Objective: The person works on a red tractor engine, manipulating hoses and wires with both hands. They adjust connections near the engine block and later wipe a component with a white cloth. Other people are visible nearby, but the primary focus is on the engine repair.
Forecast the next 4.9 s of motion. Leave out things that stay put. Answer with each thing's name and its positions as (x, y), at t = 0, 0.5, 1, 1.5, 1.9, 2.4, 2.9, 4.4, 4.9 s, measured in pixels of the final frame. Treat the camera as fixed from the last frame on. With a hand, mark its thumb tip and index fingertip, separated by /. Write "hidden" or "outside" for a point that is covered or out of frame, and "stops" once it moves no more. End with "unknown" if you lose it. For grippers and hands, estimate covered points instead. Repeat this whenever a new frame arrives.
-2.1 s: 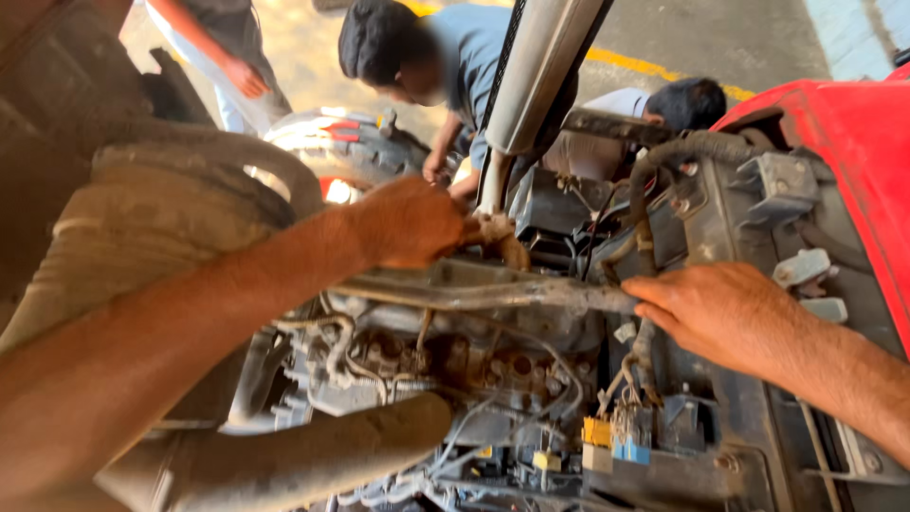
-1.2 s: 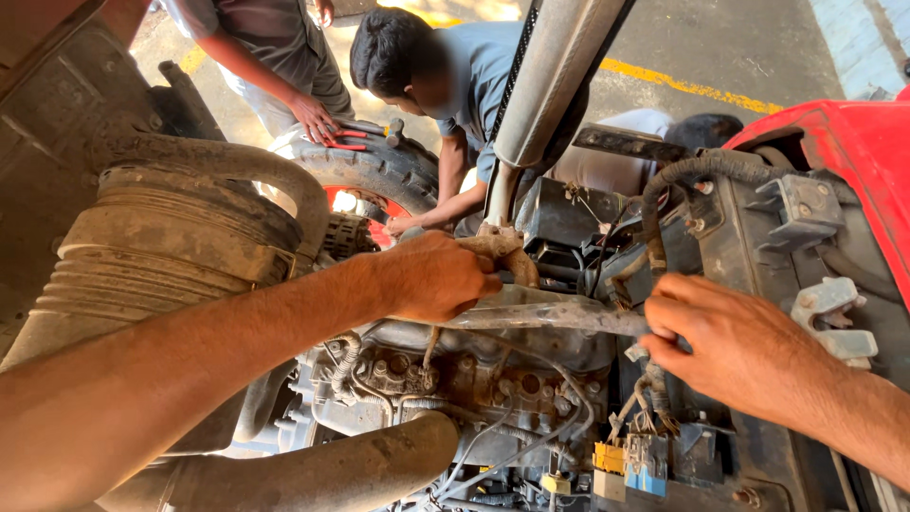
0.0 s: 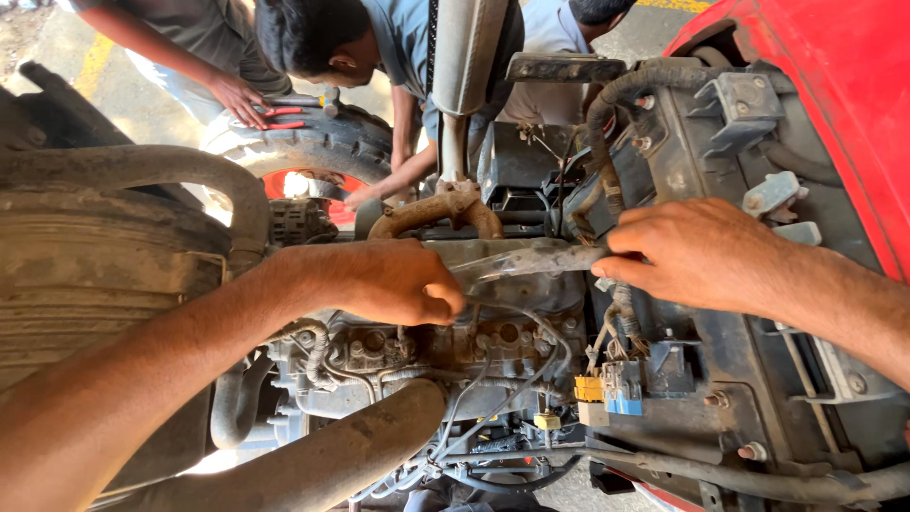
left hand: (448, 317)/(452, 320) (436, 298)/(450, 291) (453, 270)/(465, 264) (440, 283)/(456, 267) (436, 271)/(452, 252) (455, 298)/(468, 267) (459, 303)/(468, 275) (415, 243)/(423, 233) (421, 248)/(425, 236)
right hand: (599, 273)/(629, 264) (608, 281)/(644, 279) (598, 267)/(604, 245) (584, 266)/(570, 236) (586, 255)/(579, 239) (594, 249)/(585, 242) (596, 264)/(578, 252) (585, 288)/(565, 233) (584, 288)/(566, 234)

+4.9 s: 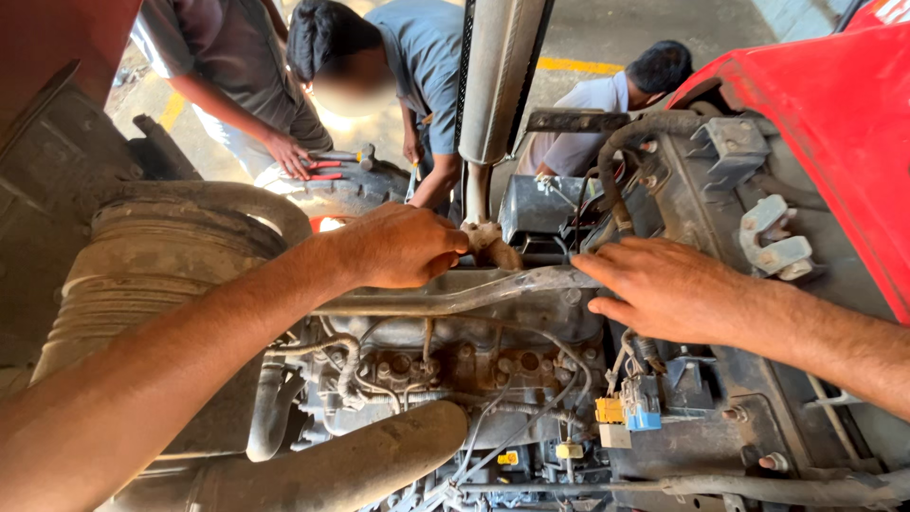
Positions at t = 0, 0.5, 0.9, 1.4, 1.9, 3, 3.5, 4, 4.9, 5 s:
left hand: (448, 266)/(452, 257) (436, 248)/(433, 240) (428, 239)/(427, 228) (426, 246)/(423, 237) (427, 247)/(429, 237) (428, 245)/(427, 236) (434, 253)/(428, 244) (422, 253)/(424, 248) (419, 254)/(430, 246) (412, 255)/(426, 244)
right hand: (596, 310)/(580, 261) (590, 316)/(571, 253) (592, 317)/(569, 255) (593, 316)/(569, 257) (601, 318)/(572, 259) (599, 318)/(571, 256) (586, 309)/(558, 259) (589, 310)/(571, 267) stops

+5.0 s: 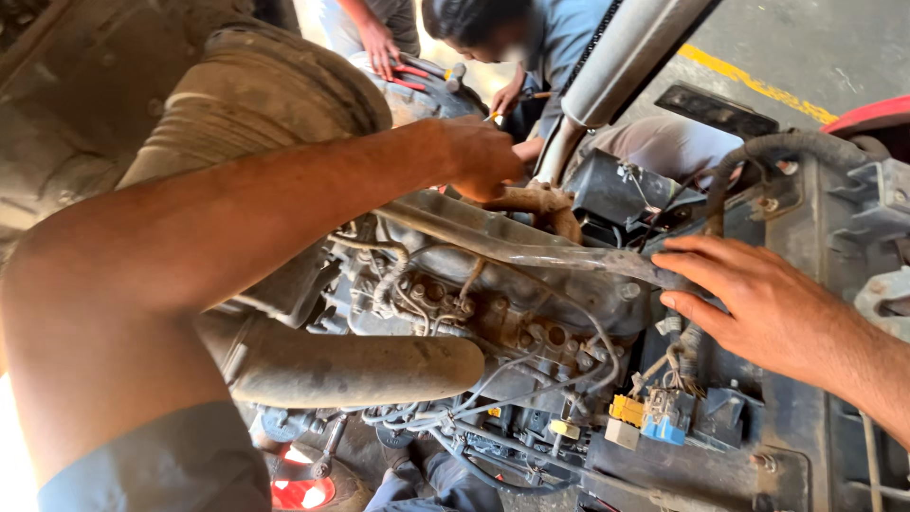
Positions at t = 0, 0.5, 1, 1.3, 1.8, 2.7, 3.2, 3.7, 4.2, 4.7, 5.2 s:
left hand: (496, 194)/(509, 190) (484, 200)/(490, 186) (487, 198)/(499, 185) (485, 201)/(491, 183) (486, 199)/(487, 184) (487, 201)/(488, 187) (487, 204)/(495, 188) (487, 199)/(492, 190) (485, 200)/(488, 184) (505, 197)/(515, 182) (510, 200)/(516, 185)
right hand: (664, 304)/(656, 256) (665, 306)/(658, 241) (669, 317)/(650, 248) (670, 315)/(651, 248) (670, 316)/(651, 248) (667, 309)/(653, 254) (663, 305)/(655, 234) (669, 307)/(656, 252) (677, 287)/(670, 243) (678, 272)/(682, 258) (716, 243)/(717, 230)

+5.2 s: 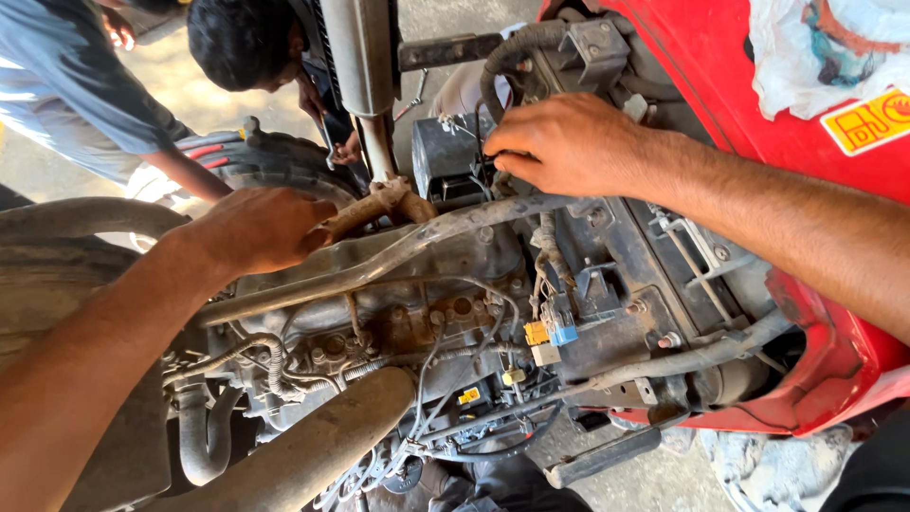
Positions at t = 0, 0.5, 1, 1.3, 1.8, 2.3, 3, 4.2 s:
left hand: (329, 239)/(332, 218) (328, 237)/(330, 217) (320, 238)/(331, 214) (322, 238)/(331, 214) (320, 239)/(328, 216) (315, 220)/(326, 195) (630, 213)/(677, 188) (633, 207)/(652, 194)
right hand: (504, 167)/(499, 155) (509, 189)/(500, 185) (506, 182)/(501, 180) (505, 183)/(503, 181) (505, 185)/(504, 183) (501, 165)/(511, 174) (567, 34)/(577, 35) (563, 50)/(570, 54)

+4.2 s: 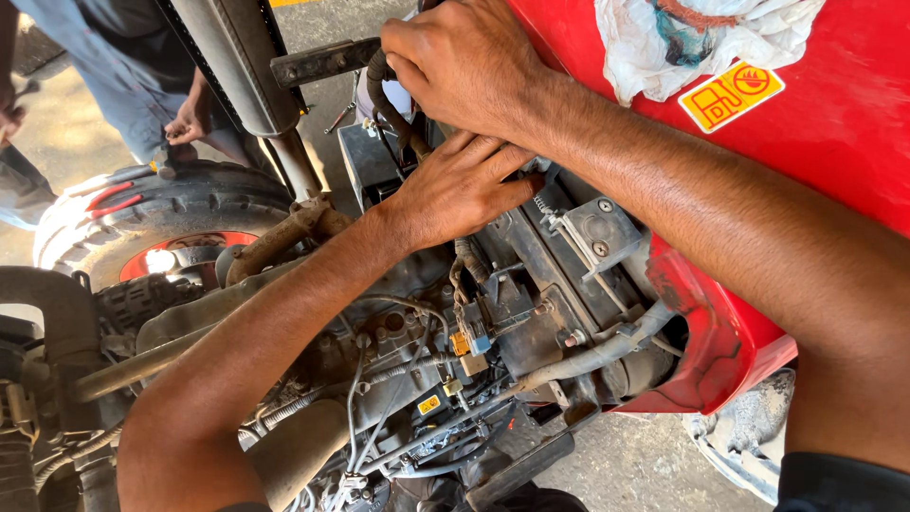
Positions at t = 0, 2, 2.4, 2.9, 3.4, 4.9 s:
small dark metal bolt: hidden hidden (575, 137) (560, 124) (525, 123) hidden
left hand: (511, 204)/(526, 189) (515, 224)/(513, 213) (517, 217)/(515, 202) (509, 219)/(517, 207) (478, 159)/(521, 132) (539, 174)/(507, 111)
right hand: (398, 53)/(409, 56) (481, 38)/(498, 45) (578, 147)/(573, 137) (571, 136)/(558, 118) (576, 128)/(566, 112) (554, 129)/(541, 109)

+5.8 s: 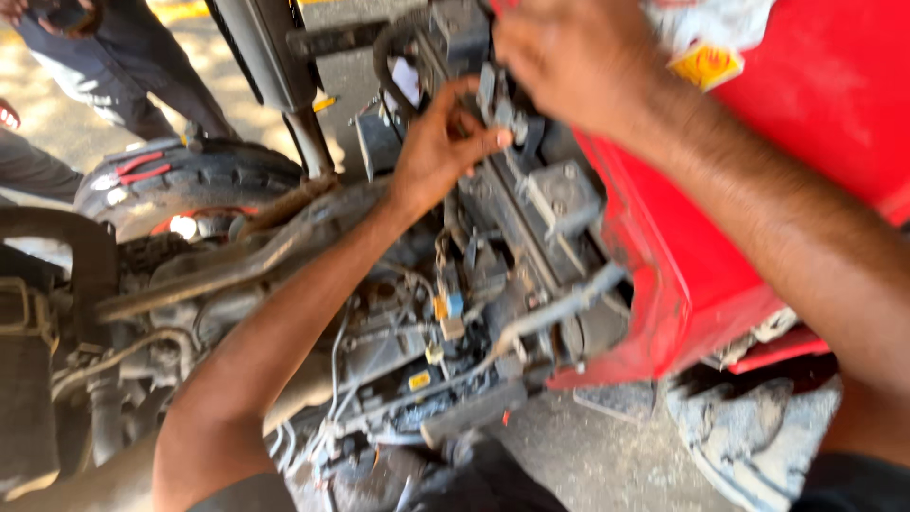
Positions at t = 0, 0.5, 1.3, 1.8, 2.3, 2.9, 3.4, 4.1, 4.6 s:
left hand: (502, 138)/(473, 81) (504, 327)/(506, 318) (542, 458)/(563, 451) (531, 430)/(553, 422) (528, 429)/(537, 421) (565, 402)/(553, 368) (571, 402)/(559, 371) (567, 376)/(557, 356) (568, 368)/(555, 349)
right hand: (518, 49)/(530, 52) (568, 492)/(545, 484) (538, 406)/(530, 394) (559, 374)/(564, 359) (541, 378)/(541, 372) (562, 383)/(553, 369) (574, 387)/(566, 379) (560, 376)/(561, 351) (561, 378)/(557, 351)

